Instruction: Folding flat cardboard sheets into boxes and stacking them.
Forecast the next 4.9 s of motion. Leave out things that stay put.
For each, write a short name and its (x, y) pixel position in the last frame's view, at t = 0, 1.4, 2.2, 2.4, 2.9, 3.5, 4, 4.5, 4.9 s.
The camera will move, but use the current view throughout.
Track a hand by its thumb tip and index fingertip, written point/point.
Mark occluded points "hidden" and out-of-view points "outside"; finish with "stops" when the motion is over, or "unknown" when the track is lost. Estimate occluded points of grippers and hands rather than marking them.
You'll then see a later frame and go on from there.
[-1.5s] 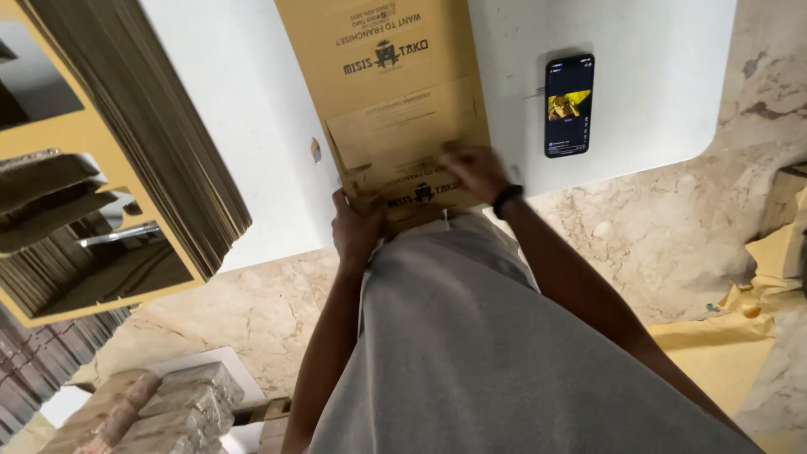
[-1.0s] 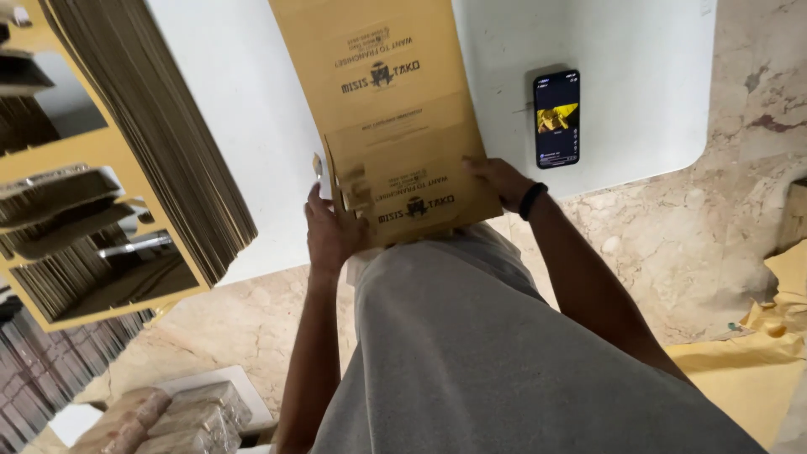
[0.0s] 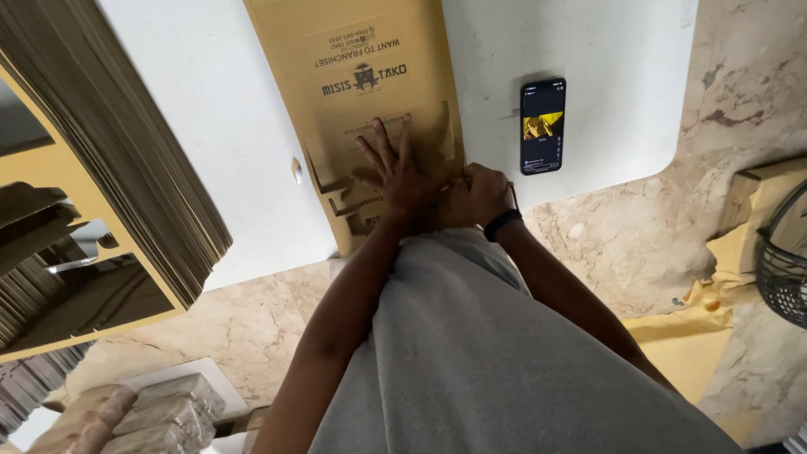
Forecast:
large die-cut printed cardboard sheet: (368, 98) (374, 107) (371, 109) (374, 109) (368, 109) (376, 110) (384, 130) (377, 122) (374, 113)
small printed cardboard box blank: (388, 174) (382, 178) (379, 179) (380, 178) (383, 184) (399, 197) (400, 197) (495, 251) hidden
left hand: (452, 173)/(404, 118) (437, 174)/(410, 119) (432, 167)/(405, 120) (436, 174)/(406, 123) (431, 202)/(417, 150) (420, 222)/(416, 210) (419, 220)/(417, 207) (401, 193)/(399, 179) (417, 233)/(412, 219)
right hand: (460, 180)/(466, 181) (450, 163)/(452, 170) (442, 162)/(442, 166) (445, 162)/(442, 169) (456, 166)/(451, 163) (427, 231)/(438, 221) (421, 198)/(429, 194) (524, 240)/(529, 220) outside

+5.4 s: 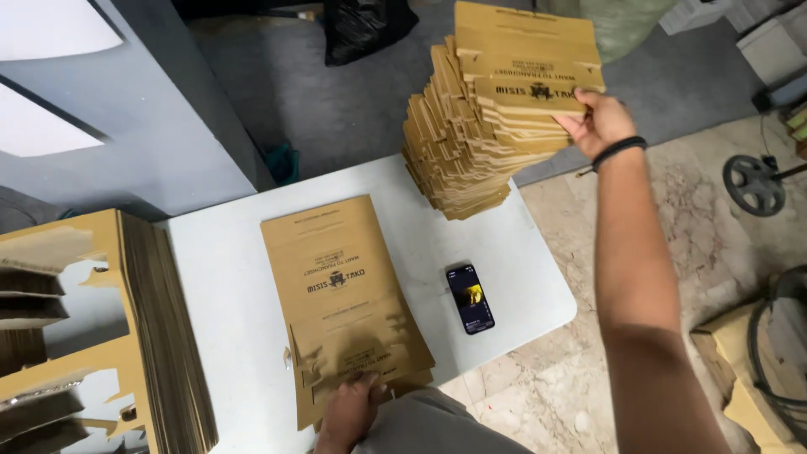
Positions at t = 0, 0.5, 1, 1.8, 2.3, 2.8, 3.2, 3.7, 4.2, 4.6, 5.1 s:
large die-cut printed cardboard sheet: (343, 303) (367, 277) (375, 258) (346, 305) (346, 305) (343, 307) (345, 302) (352, 303) (345, 304) stops
small printed cardboard box blank: (528, 61) (529, 121) (529, 121) hidden hidden hidden hidden hidden hidden hidden hidden
left hand: (383, 384)/(379, 377) (377, 294)/(381, 267) (398, 344)/(393, 229) (300, 376)/(297, 378) (312, 343)/(310, 350) (312, 355)/(304, 360) (307, 359)/(302, 364) (319, 350)/(315, 354) (310, 343)/(298, 346) (314, 365)/(294, 355) (317, 379)/(305, 376)
right hand: (582, 87)/(576, 81) (531, 302)/(519, 282) (447, 336)/(446, 331) (409, 351)/(410, 346) (411, 348)/(421, 345) (313, 349)/(328, 359) (316, 343)/(323, 355) (322, 338)/(333, 356) (321, 338)/(329, 356) (307, 361)/(328, 374) (320, 366)/(336, 379)

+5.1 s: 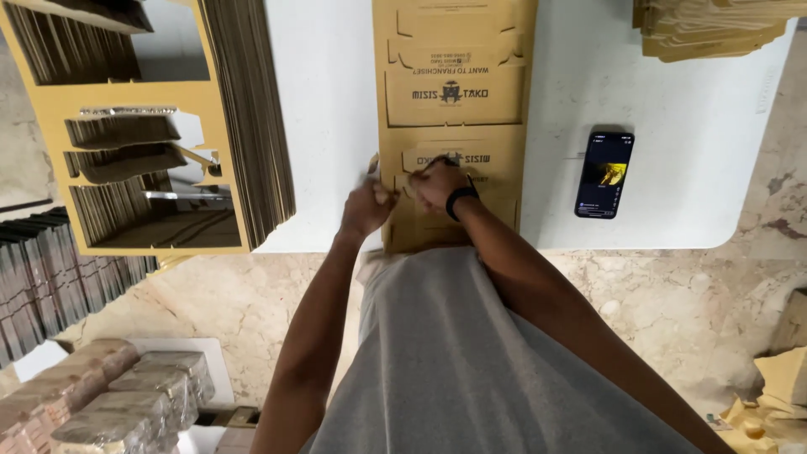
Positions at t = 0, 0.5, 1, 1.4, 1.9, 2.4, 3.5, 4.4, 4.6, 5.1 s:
large die-cut printed cardboard sheet: (451, 130) (451, 127) (453, 129) (456, 129) (467, 131) (457, 134) (434, 137) (452, 130) stops
left hand: (399, 198)/(386, 189) (402, 207)/(390, 193) (414, 185)/(397, 181) (411, 177)/(381, 161) (415, 174)/(416, 149) (406, 182)/(379, 177) (366, 237)/(380, 238) (466, 208)/(500, 183) (455, 221)/(489, 180) (465, 193)/(479, 157)
right hand: (408, 188)/(421, 209) (412, 216)/(427, 226) (416, 218)/(424, 231) (401, 218)/(425, 231) (413, 231)/(423, 232) (429, 210)/(435, 222) (414, 244)/(434, 235) (464, 258)/(465, 266) (474, 254)/(470, 269) (499, 215)/(509, 208)

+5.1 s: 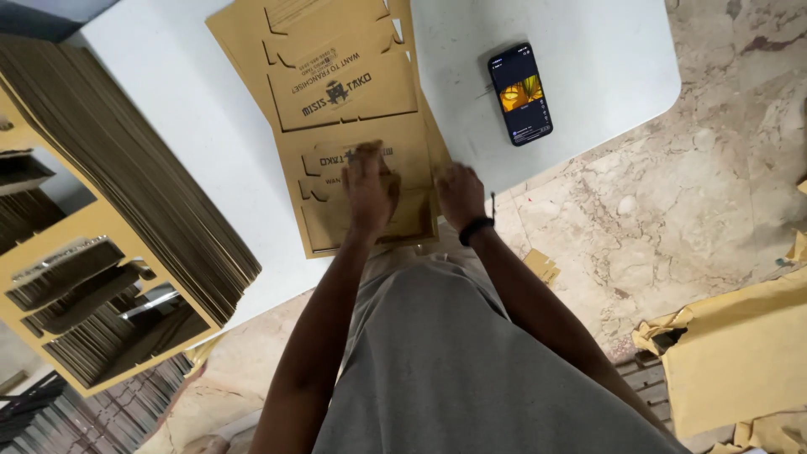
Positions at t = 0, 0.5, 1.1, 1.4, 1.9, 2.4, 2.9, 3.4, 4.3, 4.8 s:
left hand: (386, 181)/(378, 143) (398, 146)/(330, 108) (400, 144)/(324, 112) (398, 142)/(323, 111) (397, 141)/(324, 110) (406, 160)/(340, 124) (410, 162)/(342, 124) (396, 148)/(341, 123) (398, 159)/(348, 126) (405, 174)/(368, 128)
right hand: (434, 183)/(443, 172) (411, 151)/(425, 150) (407, 155)/(414, 152) (398, 139)/(409, 134) (418, 171)/(427, 163) (416, 179)/(420, 175) (409, 193)/(426, 192) (402, 192)/(419, 196) (399, 188)/(414, 193) (416, 179)/(413, 195)

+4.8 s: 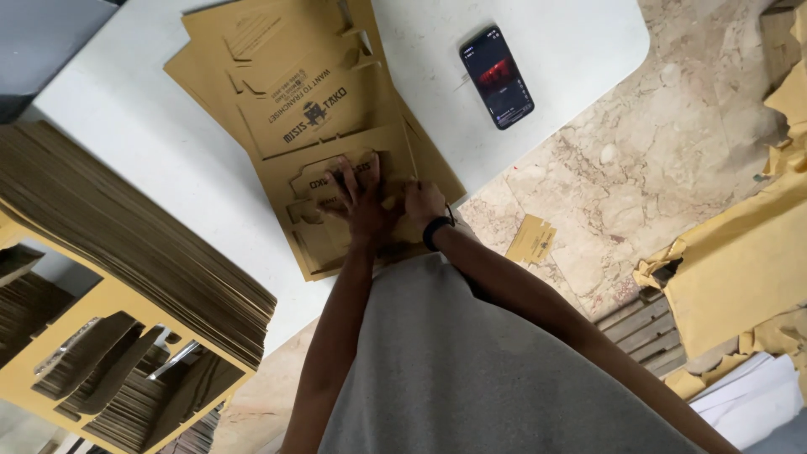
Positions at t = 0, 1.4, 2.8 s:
left hand: (404, 179)/(357, 140) (377, 155)/(314, 145) (289, 192)/(259, 148)
right hand: (412, 177)/(410, 192) (393, 153)/(396, 172) (400, 151)/(391, 168)

